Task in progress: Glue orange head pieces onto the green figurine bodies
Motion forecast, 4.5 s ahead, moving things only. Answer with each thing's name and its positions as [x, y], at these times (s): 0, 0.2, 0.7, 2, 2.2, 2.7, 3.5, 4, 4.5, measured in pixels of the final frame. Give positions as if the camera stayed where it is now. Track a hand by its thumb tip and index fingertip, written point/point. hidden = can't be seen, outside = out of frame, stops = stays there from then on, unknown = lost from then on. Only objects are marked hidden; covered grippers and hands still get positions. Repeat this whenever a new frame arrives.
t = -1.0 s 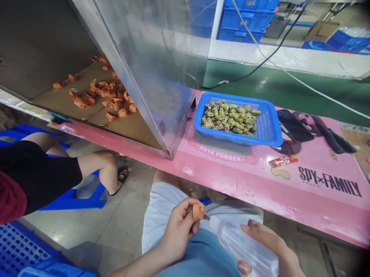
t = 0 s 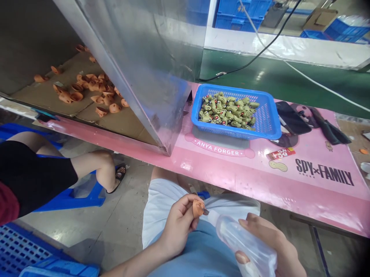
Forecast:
translucent squeeze glue bottle: [244, 242] [243, 242] [241, 241] [239, 238] [239, 238] [241, 237] [242, 237] [242, 233] [244, 232]
left hand: [200, 203]/[202, 204] [200, 203]/[203, 205] [200, 204]/[202, 205] [201, 203]/[202, 204] [201, 203]/[202, 203] [199, 200]/[202, 200] [198, 198]/[200, 198] stops
right hand: [243, 244]/[243, 222] [244, 244]/[246, 221] [242, 242]/[242, 223] [240, 237]/[240, 222] [240, 238]/[240, 222] [242, 239]/[241, 224] [243, 240]/[241, 225] [243, 234]/[241, 221] [244, 235]/[246, 221]

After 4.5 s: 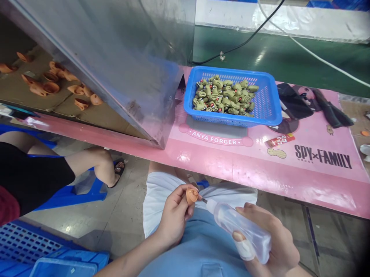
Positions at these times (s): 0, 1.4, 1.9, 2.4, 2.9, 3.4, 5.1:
translucent squeeze glue bottle: [240, 228] [237, 234] [238, 235] [241, 238] [238, 237] [243, 240] [203, 136]
right hand: [240, 230]/[241, 217] [238, 234]/[239, 221] [240, 236]/[240, 225] [240, 236]/[239, 229] [235, 238]/[235, 224] [243, 241]/[241, 218] [203, 146]/[204, 134]

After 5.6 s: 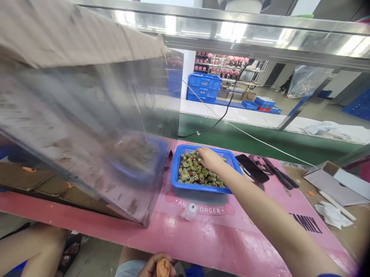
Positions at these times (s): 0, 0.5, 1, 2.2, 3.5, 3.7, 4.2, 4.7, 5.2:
orange head piece: hidden [171, 273] outside outside outside outside outside outside outside
green figurine body: hidden [217, 174] outside outside outside outside outside outside outside
right hand: [203, 158]/[198, 153] [219, 175]/[216, 169] outside outside outside outside outside outside outside

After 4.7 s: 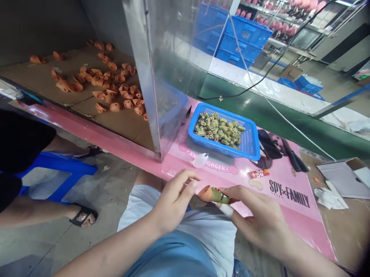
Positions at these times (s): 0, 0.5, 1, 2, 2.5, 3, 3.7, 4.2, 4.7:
orange head piece: [205, 194] [205, 196] [206, 199] [208, 205] [208, 207] [208, 207] [207, 206] [204, 202] [203, 200]
green figurine body: [220, 197] [219, 201] [219, 207] [221, 215] [221, 216] [220, 217] [219, 216] [214, 209] [211, 204]
left hand: [197, 183]/[202, 181] [205, 195]/[206, 202] [212, 208]/[206, 203] [211, 218]/[212, 198] [211, 217]/[212, 198] [210, 218]/[211, 199] [210, 218]/[211, 199] [208, 209]/[208, 199] [205, 202]/[208, 199]
right hand: [228, 204]/[220, 197] [222, 204]/[219, 200] [221, 216]/[220, 207] [224, 224]/[222, 212] [225, 225]/[222, 214] [223, 224]/[222, 215] [223, 223]/[219, 214] [220, 217]/[217, 214] [215, 204]/[217, 208]

